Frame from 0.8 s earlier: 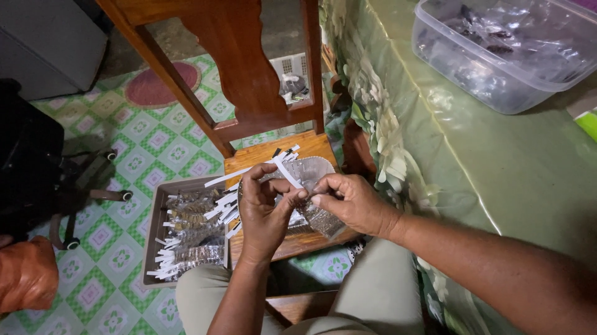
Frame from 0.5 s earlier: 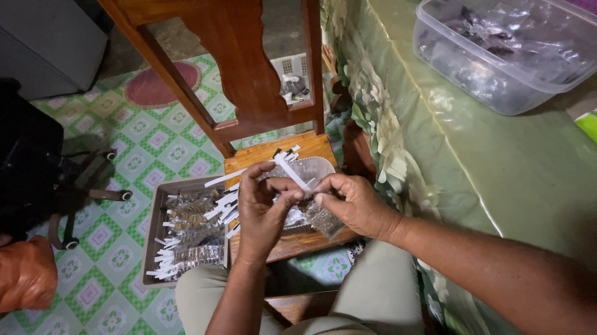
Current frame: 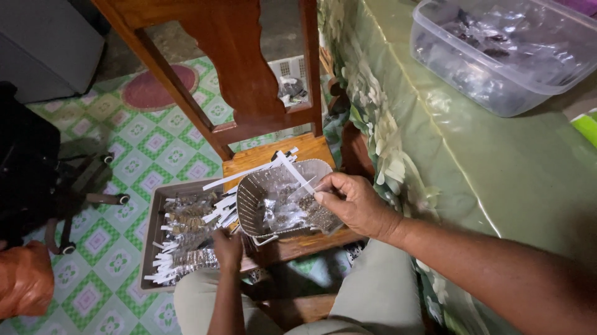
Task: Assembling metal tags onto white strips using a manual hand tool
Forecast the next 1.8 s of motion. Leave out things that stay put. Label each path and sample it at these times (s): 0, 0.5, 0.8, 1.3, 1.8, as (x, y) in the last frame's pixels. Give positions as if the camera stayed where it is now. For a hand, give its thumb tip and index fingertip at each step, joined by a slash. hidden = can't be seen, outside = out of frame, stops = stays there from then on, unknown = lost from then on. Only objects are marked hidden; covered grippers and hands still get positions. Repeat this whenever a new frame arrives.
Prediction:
metal hand stapler: hidden hidden (228, 231) (230, 199) (265, 198)
left hand: (241, 231)/(229, 232) (254, 240)/(243, 241) (231, 230)/(229, 233) (237, 212)/(244, 193) (276, 210)/(274, 208)
right hand: (317, 196)/(314, 190) (318, 196)/(318, 196) (318, 197)/(318, 197) (319, 203)/(317, 201) (319, 207)/(317, 203)

